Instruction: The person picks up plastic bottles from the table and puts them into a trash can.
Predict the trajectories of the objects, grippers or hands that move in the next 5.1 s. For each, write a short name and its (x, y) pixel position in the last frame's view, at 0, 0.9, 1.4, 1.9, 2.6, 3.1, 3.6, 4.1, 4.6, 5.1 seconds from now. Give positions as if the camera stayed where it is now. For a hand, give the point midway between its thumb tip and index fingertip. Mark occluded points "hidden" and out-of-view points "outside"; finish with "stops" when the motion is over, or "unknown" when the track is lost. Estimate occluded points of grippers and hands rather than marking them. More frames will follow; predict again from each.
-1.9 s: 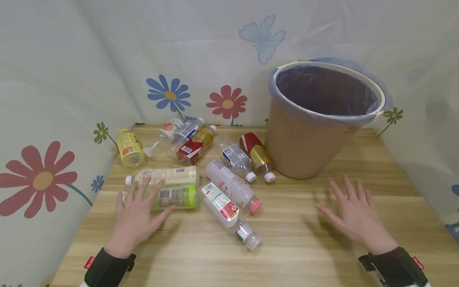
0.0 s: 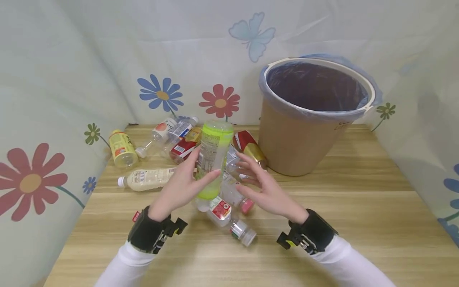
clear bottle with lime green label: (213, 159) (231, 150) (258, 110) (295, 47) (296, 72) (288, 96) hidden hidden hidden hidden
cream milk tea bottle: (149, 179) (149, 179) (149, 179) (149, 179) (149, 179) (149, 179) (149, 179) (149, 179) (166, 175) (166, 176)
left hand: (218, 157) (224, 151) (229, 157) (231, 160) (230, 162) (230, 164) (228, 170) (205, 166) (178, 173) (169, 176)
right hand: (240, 170) (244, 162) (273, 122) (302, 65) (304, 79) (307, 83) (296, 98) (267, 151) (258, 159) (254, 162)

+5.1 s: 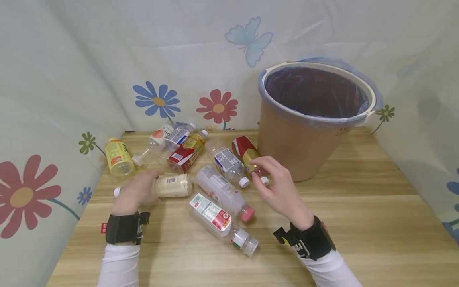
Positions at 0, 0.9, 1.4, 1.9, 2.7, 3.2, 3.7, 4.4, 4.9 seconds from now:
cream milk tea bottle: (164, 187) (164, 181) (178, 153) (192, 154) (222, 165) (231, 160) (243, 148) (301, 66) (317, 65)
left hand: (167, 184) (164, 185) (178, 159) (198, 154) (225, 167) (214, 160) (219, 161) (235, 162) (236, 165)
right hand: (254, 168) (254, 169) (253, 169) (246, 169) (234, 175) (241, 169) (253, 155) (306, 70) (323, 68)

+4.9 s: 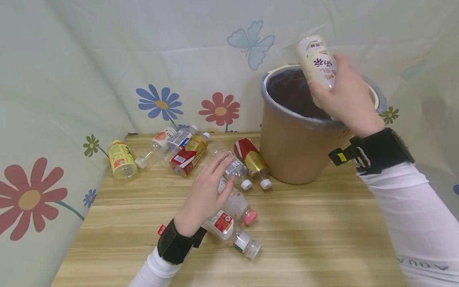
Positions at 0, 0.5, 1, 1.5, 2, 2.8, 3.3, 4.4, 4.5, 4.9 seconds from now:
cream milk tea bottle: (319, 68) (316, 90) hidden hidden hidden hidden hidden hidden hidden hidden
flat clear bottle with red and white label: (222, 225) (222, 225) (222, 225) (222, 225) (222, 225) (221, 225) (222, 224) (227, 215) stops
left hand: (238, 167) (236, 168) (234, 171) (224, 181) (223, 201) (209, 213) (211, 216) (220, 201) stops
right hand: (325, 70) (326, 80) (314, 90) (270, 154) (256, 173) (252, 175) (253, 176) (256, 173) stops

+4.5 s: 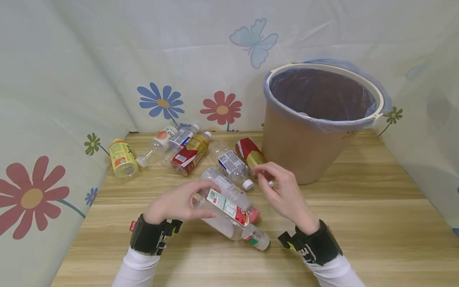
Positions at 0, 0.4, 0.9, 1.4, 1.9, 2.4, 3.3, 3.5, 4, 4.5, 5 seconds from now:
flat clear bottle with red and white label: (229, 216) (228, 216) (231, 209) (234, 183) (235, 184) (237, 177) (257, 154) (266, 142) (307, 77) (336, 56) (332, 76)
left hand: (222, 202) (221, 202) (222, 196) (223, 171) (223, 165) (217, 161) (224, 157) (231, 155) (241, 154) stops
right hand: (259, 173) (259, 173) (255, 175) (244, 182) (243, 187) (244, 183) (260, 156) (267, 141) (302, 78) (332, 53) (335, 71)

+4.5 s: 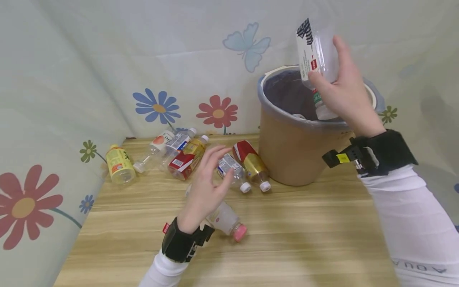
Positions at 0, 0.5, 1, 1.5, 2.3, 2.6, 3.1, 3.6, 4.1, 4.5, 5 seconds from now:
flat clear bottle with red and white label: (321, 64) (320, 82) (305, 113) stops
pale pink bottle with pink cap: (223, 216) (223, 216) (223, 216) (223, 216) (223, 216) (216, 210) (218, 212) (220, 212) (220, 210) (221, 207) (222, 175)
left hand: (236, 158) (234, 158) (233, 158) (232, 170) (223, 196) (220, 201) (220, 204) (223, 206) (224, 206) (223, 204) (225, 178)
right hand: (323, 56) (327, 74) (319, 79) (285, 117) (254, 168) (253, 170) (250, 171) (252, 171) (252, 170) (254, 169) (262, 161)

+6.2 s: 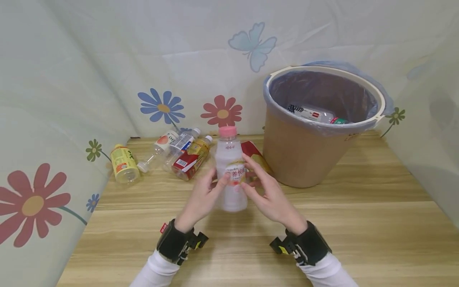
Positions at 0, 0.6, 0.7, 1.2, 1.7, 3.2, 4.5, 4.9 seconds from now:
pale pink bottle with pink cap: (231, 170) (243, 174) (244, 173) (243, 174) (253, 169) (340, 71) (289, 110) (289, 110)
left hand: (232, 170) (238, 175) (238, 175) (238, 176) (236, 172) (295, 126) (292, 129) (271, 136)
right hand: (245, 170) (250, 168) (249, 170) (249, 171) (258, 164) (341, 65) (325, 94) (326, 102)

